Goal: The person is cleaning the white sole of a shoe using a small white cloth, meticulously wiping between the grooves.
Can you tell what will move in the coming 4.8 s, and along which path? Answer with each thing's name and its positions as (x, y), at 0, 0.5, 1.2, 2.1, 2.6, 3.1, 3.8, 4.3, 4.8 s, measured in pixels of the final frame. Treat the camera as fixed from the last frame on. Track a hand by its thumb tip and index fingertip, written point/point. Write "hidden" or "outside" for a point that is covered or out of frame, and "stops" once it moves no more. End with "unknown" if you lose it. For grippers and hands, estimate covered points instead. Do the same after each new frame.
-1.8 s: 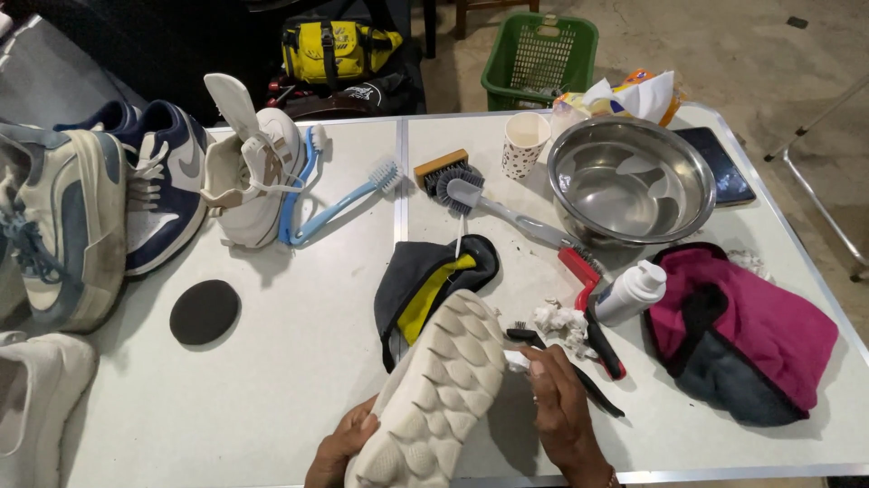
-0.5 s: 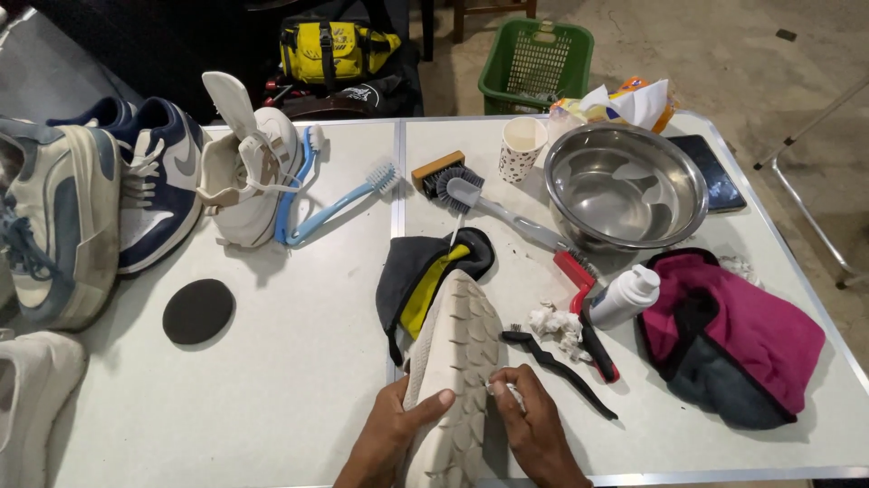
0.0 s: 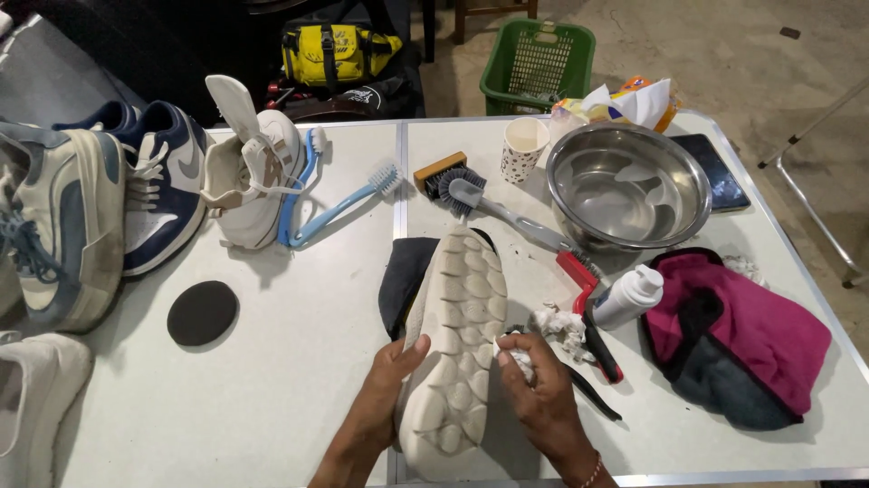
white sneaker with textured sole: (455, 347) (445, 334) (455, 338) (449, 334) (445, 323) (451, 320) (445, 321) stops
small white cloth: (519, 359) (499, 367) (510, 369) (501, 367) (521, 371) (513, 371) (493, 361) (495, 353) (487, 368)
left hand: (431, 336)/(456, 343) (420, 314)/(452, 321) (428, 328)/(433, 321) (444, 405)/(403, 344) (435, 394)/(409, 334) (443, 392)/(416, 330) (424, 384)/(411, 326) (387, 368)/(401, 324) (400, 371)/(407, 325)
right hand: (504, 358)/(497, 348) (476, 364)/(472, 359) (494, 363)/(487, 355) (488, 368)/(480, 351) (511, 372)/(504, 365) (502, 372)/(495, 370) (479, 362)/(473, 354) (481, 355)/(474, 347) (464, 370)/(460, 362)

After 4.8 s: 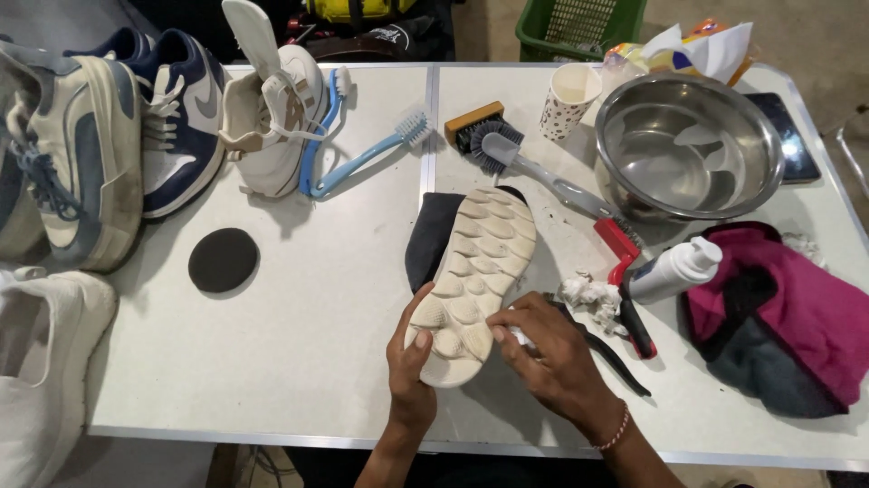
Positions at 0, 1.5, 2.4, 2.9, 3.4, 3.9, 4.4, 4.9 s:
white sneaker with textured sole: (472, 283) (486, 290) (486, 291) (487, 290) (486, 295) stops
left hand: (428, 331)/(433, 284) (459, 347)/(443, 289) (461, 346)/(444, 288) (464, 347)/(444, 290) (461, 361)/(444, 297) (461, 374)/(439, 303) stops
right hand: (495, 335)/(489, 326) (509, 339)/(516, 340) (521, 354)/(499, 335) (514, 341)/(506, 329) (502, 337)/(517, 331) (495, 338)/(483, 338) (499, 335)/(496, 334) (504, 338)/(503, 342)

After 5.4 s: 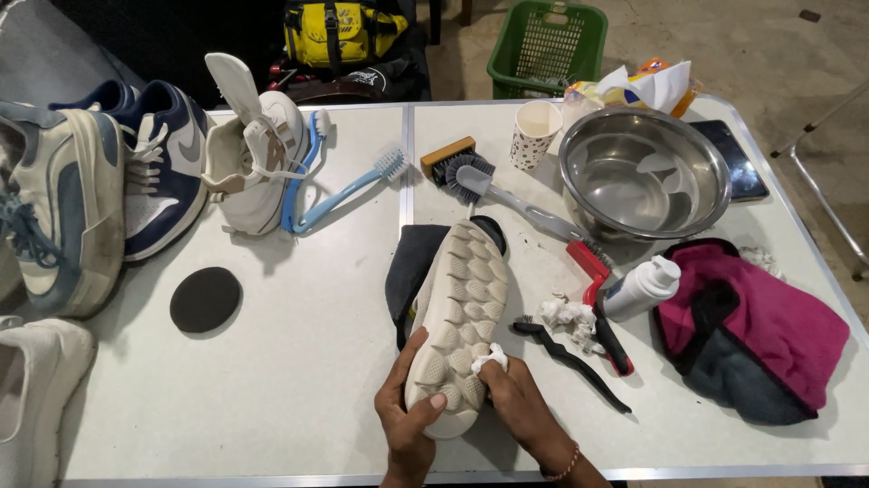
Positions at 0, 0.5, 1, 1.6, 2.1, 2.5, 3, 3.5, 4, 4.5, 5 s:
small white cloth: (492, 358) (492, 357) (493, 357) (495, 358) (495, 358) (496, 358) (498, 360) (514, 369) (522, 371) (503, 369) (494, 387)
right hand: (479, 362)/(496, 377) (481, 363)/(497, 381) (482, 360)/(500, 382) (481, 361)/(499, 383) (484, 363)/(502, 382) (485, 364)/(508, 385) (485, 368)/(501, 388) (502, 372)/(504, 386) (506, 372)/(499, 371) (491, 377)/(493, 353) (492, 396)/(484, 363)

